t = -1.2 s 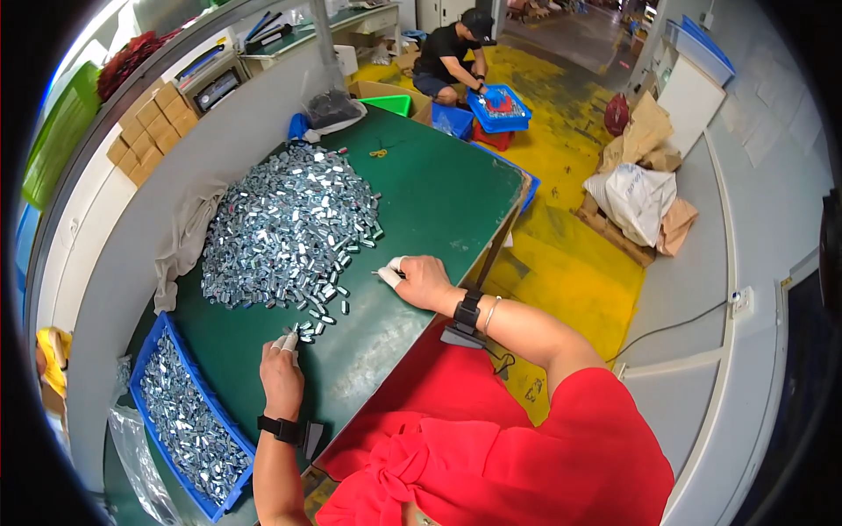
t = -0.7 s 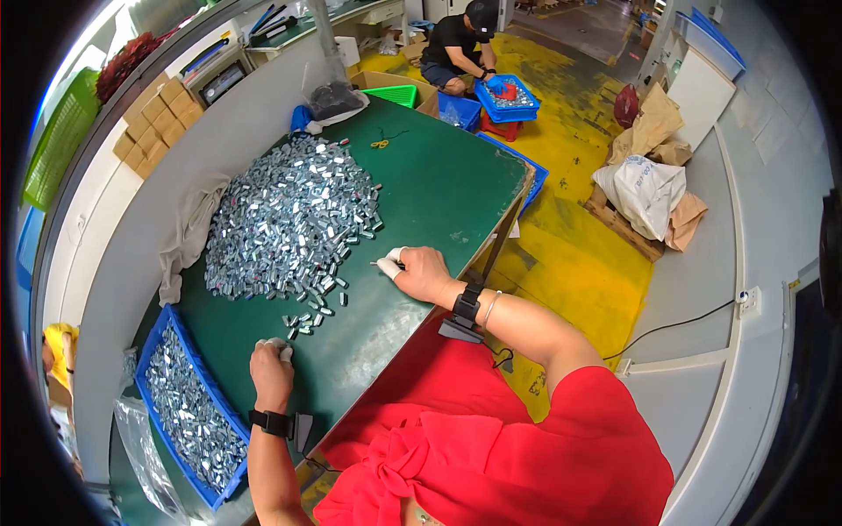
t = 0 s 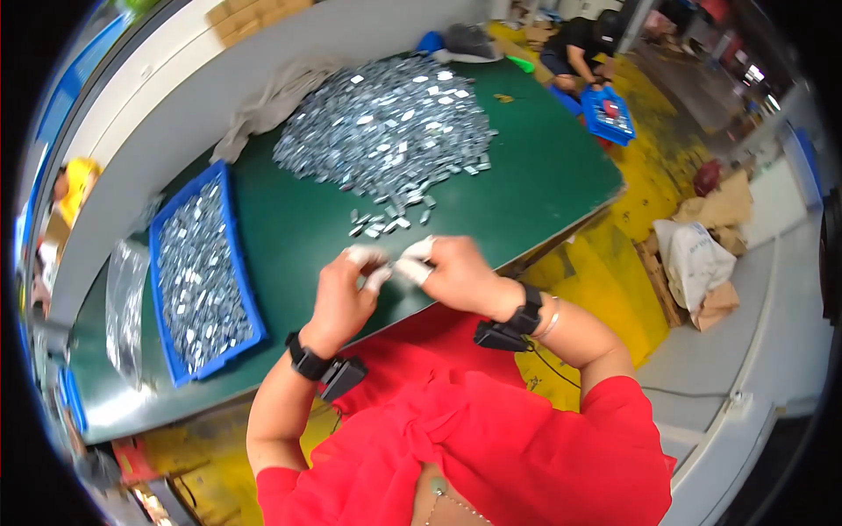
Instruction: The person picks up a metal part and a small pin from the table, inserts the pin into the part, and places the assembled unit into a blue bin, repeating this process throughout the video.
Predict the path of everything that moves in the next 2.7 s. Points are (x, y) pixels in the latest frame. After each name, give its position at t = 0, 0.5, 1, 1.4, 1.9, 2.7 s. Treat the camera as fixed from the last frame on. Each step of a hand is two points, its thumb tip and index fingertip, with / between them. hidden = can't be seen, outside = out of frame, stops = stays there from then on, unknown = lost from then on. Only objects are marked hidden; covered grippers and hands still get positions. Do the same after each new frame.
thin metal pin: (393, 266) (388, 274) (383, 276) (459, 217) (452, 224) (384, 253)
small silver metal part: hidden hidden hidden hidden (356, 229) (373, 246)
left hand: (385, 275)/(382, 259) (381, 284)/(385, 271) (365, 276)/(369, 268) (206, 285)/(192, 268) (358, 241)/(358, 229) (363, 244)/(366, 232)
right hand: (407, 263)/(412, 261) (397, 266)/(406, 278) (396, 266)/(400, 281) (463, 220)/(460, 219) (462, 227)/(462, 224) (395, 262)/(393, 253)

